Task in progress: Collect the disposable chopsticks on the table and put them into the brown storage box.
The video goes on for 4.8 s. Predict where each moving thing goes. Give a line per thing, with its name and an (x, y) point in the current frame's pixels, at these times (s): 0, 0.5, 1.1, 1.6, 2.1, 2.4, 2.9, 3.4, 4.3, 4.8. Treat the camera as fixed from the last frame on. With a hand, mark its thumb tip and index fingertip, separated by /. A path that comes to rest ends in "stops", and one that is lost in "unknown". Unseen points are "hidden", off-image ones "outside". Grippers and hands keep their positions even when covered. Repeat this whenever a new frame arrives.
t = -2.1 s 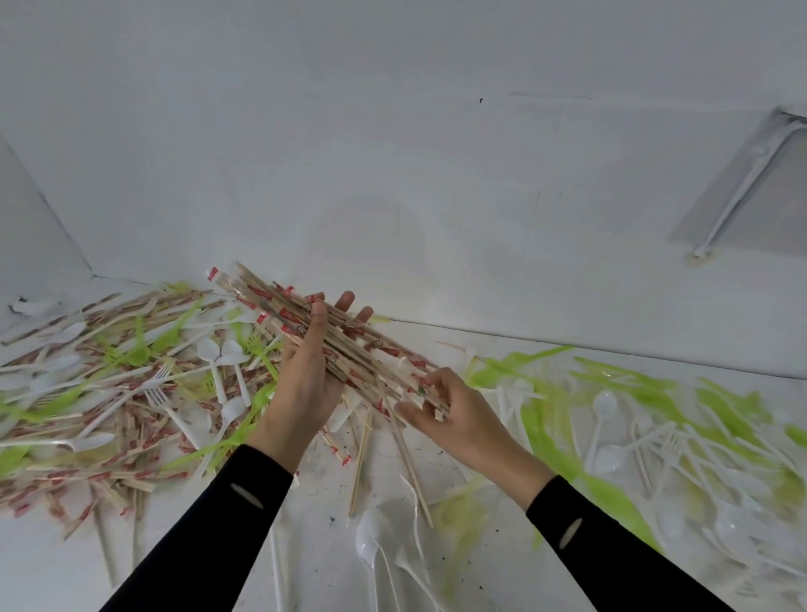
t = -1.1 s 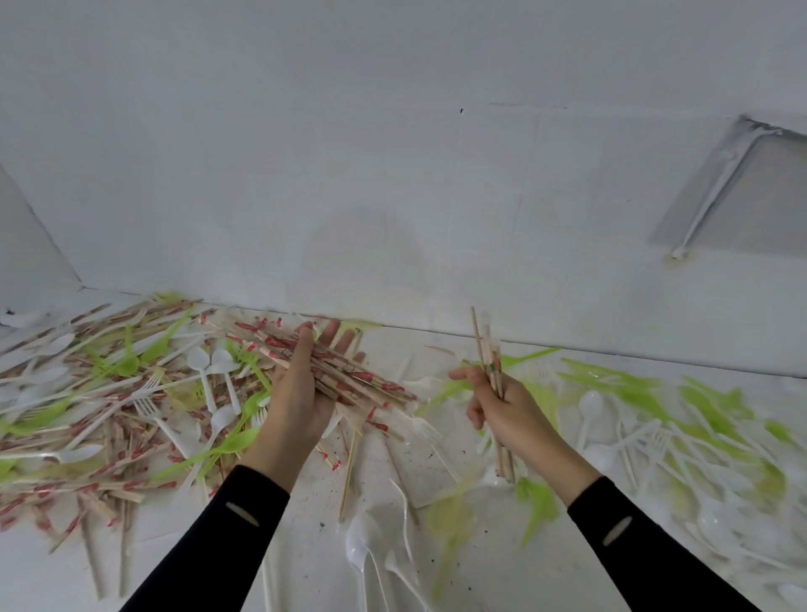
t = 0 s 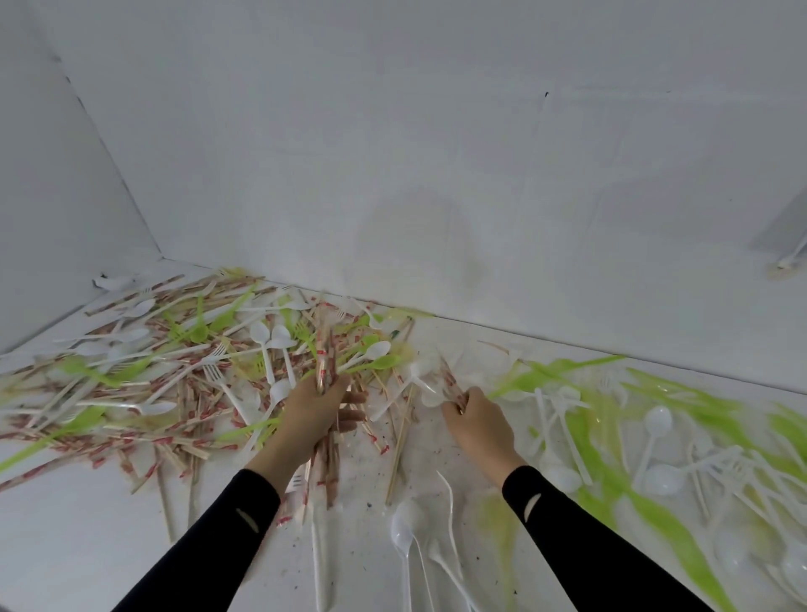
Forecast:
bundle of red-printed wrapped chopsticks: (325, 410) (348, 431) (365, 417) (376, 388) (378, 391) (410, 421) (395, 413) (459, 347) outside outside
small bundle of wooden chopsticks: (464, 404) (420, 413) (463, 405) (456, 382) (509, 377) (547, 379) (619, 370) (634, 411) outside outside
left hand: (350, 373)/(351, 380) (377, 413)/(370, 417) (393, 401)/(388, 397) (394, 382)/(390, 383) (420, 391)/(407, 391) (430, 421)/(437, 417) (382, 438)/(409, 424) (461, 351)/(461, 341) outside outside
right hand: (448, 403)/(460, 414) (396, 403)/(418, 398) (447, 387)/(457, 403) (441, 376)/(446, 385) (494, 369)/(496, 378) (528, 348)/(525, 354) (606, 333)/(603, 336) (633, 374)/(617, 376) outside outside

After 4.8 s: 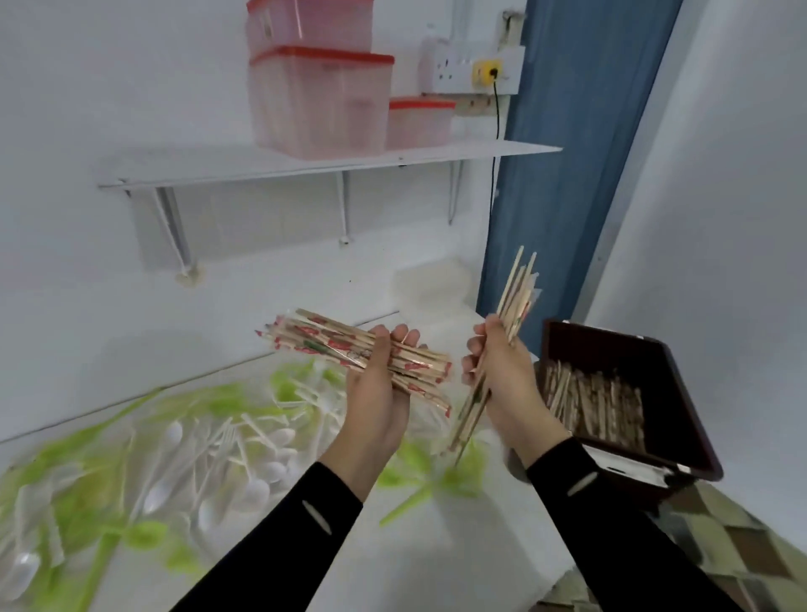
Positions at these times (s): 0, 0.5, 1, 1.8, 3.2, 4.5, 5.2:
bundle of red-printed wrapped chopsticks: (361, 355) (484, 326) (561, 349) (577, 398) (571, 394) hidden hidden
small bundle of wooden chopsticks: (496, 356) (661, 283) (657, 338) (639, 397) (621, 411) hidden hidden
left hand: (390, 331)/(391, 331) (516, 316)/(515, 314) (598, 339)/(604, 338) (598, 427)/(589, 411) (594, 399)/(592, 381) outside outside
right hand: (490, 315)/(476, 332) (683, 231)/(663, 234) (660, 301)/(640, 316) (622, 387)/(624, 388) (605, 409)/(598, 410) outside outside

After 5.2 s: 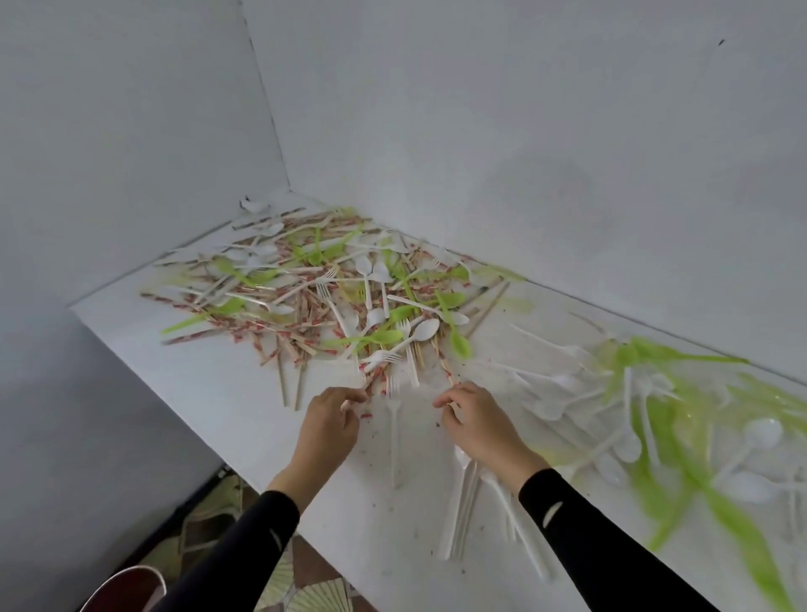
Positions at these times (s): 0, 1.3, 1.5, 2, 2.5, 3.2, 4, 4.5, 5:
second bundle of red-printed wrapped chopsticks: hidden hidden hidden (414, 272) (413, 196) (419, 264) (423, 235) (422, 249) (410, 263)
second bundle of wooden chopsticks: hidden (439, 305) (458, 276) (487, 319) (498, 308) (478, 311) (508, 277) (489, 267) (484, 289)
left hand: (344, 416)/(362, 403) (376, 266)/(378, 280) (393, 268)/(391, 280) (417, 276)/(412, 278) (414, 169)/(419, 184) (447, 260)/(443, 261) (441, 241)/(441, 246) (442, 253)/(435, 256) (422, 261)/(422, 261)
right hand: (447, 406)/(435, 405) (425, 300)/(421, 311) (448, 268)/(440, 286) (479, 306)/(488, 316) (490, 307)/(490, 316) (462, 310)/(470, 318) (494, 276)/(500, 288) (477, 251)/(483, 276) (472, 293)/(474, 295)

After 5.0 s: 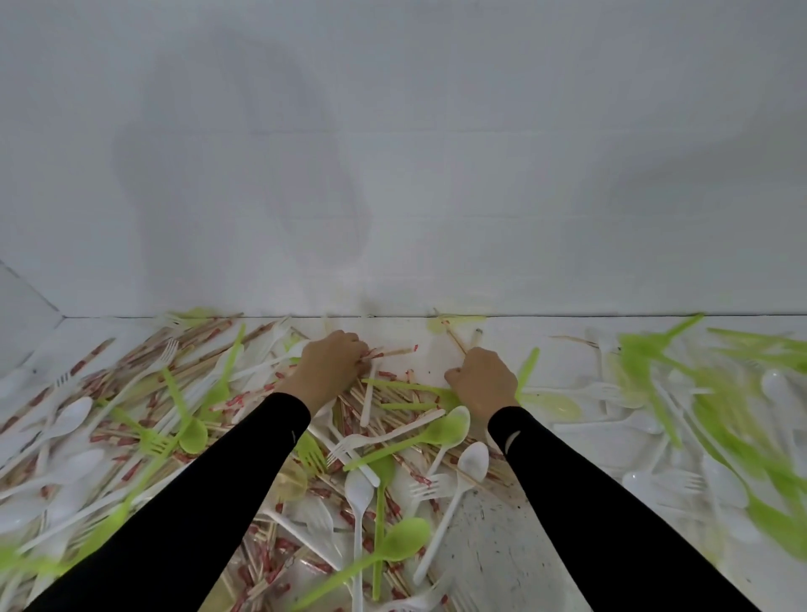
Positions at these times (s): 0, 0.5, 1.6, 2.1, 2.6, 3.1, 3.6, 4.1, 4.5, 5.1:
second bundle of red-printed wrapped chopsticks: (347, 362) (346, 375) (316, 381) (302, 400) (316, 399) (357, 432) (359, 418) (350, 433) (342, 432) (353, 369)
second bundle of wooden chopsticks: (473, 363) (489, 385) (559, 348) (505, 444) (471, 446) (484, 450) (513, 459) (494, 476) (520, 465) (512, 436)
left hand: (364, 355)/(359, 350) (375, 368)/(359, 369) (325, 382)/(320, 377) (333, 393)/(336, 399) (339, 396)/(353, 391) (389, 428)/(390, 436) (376, 424)/(386, 397) (346, 440)/(371, 427) (332, 458)/(364, 435) (366, 368)/(377, 370)
right hand: (457, 372)/(468, 379) (463, 396)/(483, 401) (547, 339)/(535, 337) (483, 430)/(476, 452) (453, 448)/(460, 443) (475, 455)/(484, 441) (492, 455)/(498, 452) (463, 478)/(470, 454) (508, 477)/(506, 457) (486, 420)/(507, 450)

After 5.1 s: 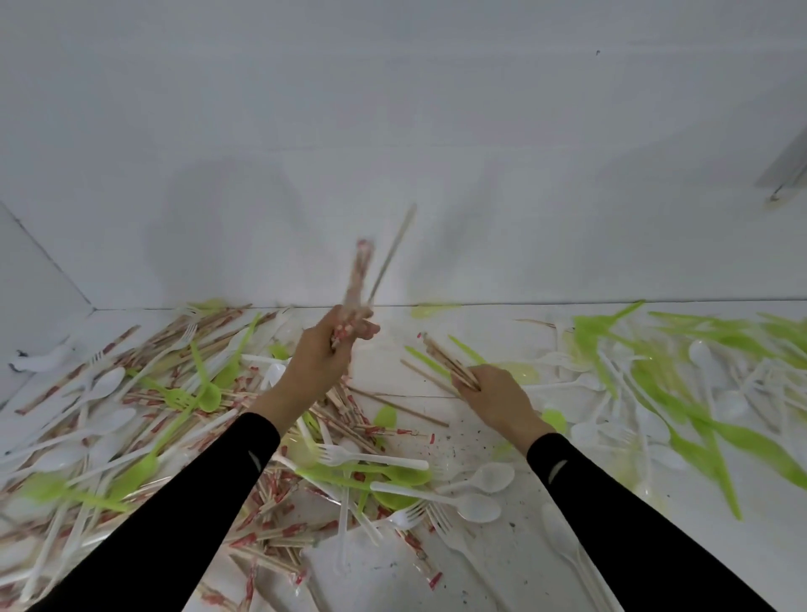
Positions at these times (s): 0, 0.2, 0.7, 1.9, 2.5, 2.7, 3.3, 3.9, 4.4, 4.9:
second bundle of red-printed wrapped chopsticks: (347, 326) (306, 316) (342, 363) (366, 389) (314, 332) (309, 342) (344, 416) (320, 394) (277, 361) (332, 427)
second bundle of wooden chopsticks: (477, 385) (470, 397) (486, 338) (506, 348) (431, 402) (432, 409) (469, 381) (429, 429) (466, 410) (471, 438)
left hand: (357, 324)/(366, 328) (328, 313)/(332, 298) (366, 358)/(356, 355) (398, 390)/(382, 395) (339, 316)/(322, 333) (337, 327)/(332, 354) (368, 417)/(374, 404) (328, 391)/(349, 363) (272, 323)/(281, 319) (344, 424)/(360, 413)
right hand: (456, 375)/(472, 395) (460, 394)/(462, 394) (459, 310)/(466, 339) (480, 317)/(474, 333) (412, 396)/(424, 409) (416, 407)/(420, 406) (452, 366)/(458, 375) (398, 443)/(413, 448) (446, 418)/(455, 420) (440, 427)/(450, 435)

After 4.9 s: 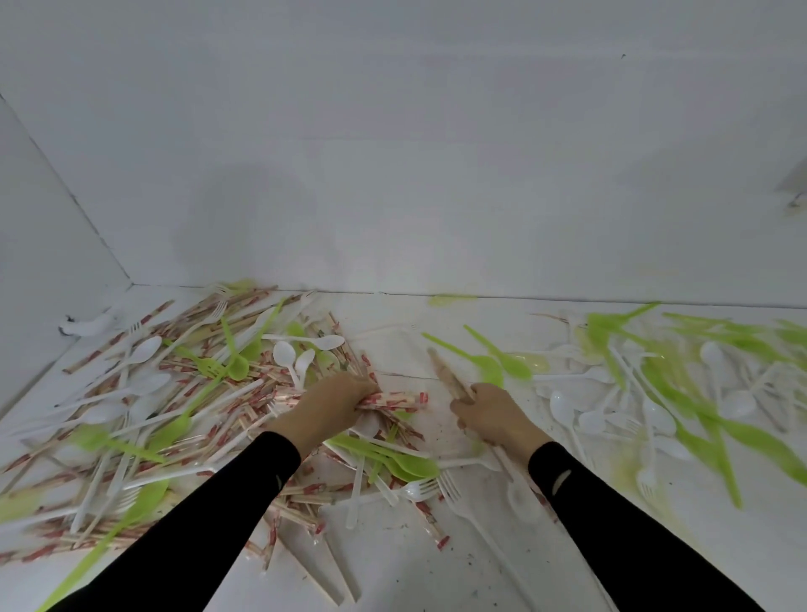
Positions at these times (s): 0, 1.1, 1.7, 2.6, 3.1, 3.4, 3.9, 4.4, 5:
second bundle of red-printed wrapped chopsticks: (351, 400) (774, 351) outside outside outside outside outside outside hidden
second bundle of wooden chopsticks: (482, 416) outside outside outside outside outside outside outside hidden
left hand: (362, 398)/(377, 390) (796, 311)/outside outside outside outside outside outside outside (767, 489)/outside
right hand: (453, 404)/(462, 412) outside outside outside outside outside outside outside outside

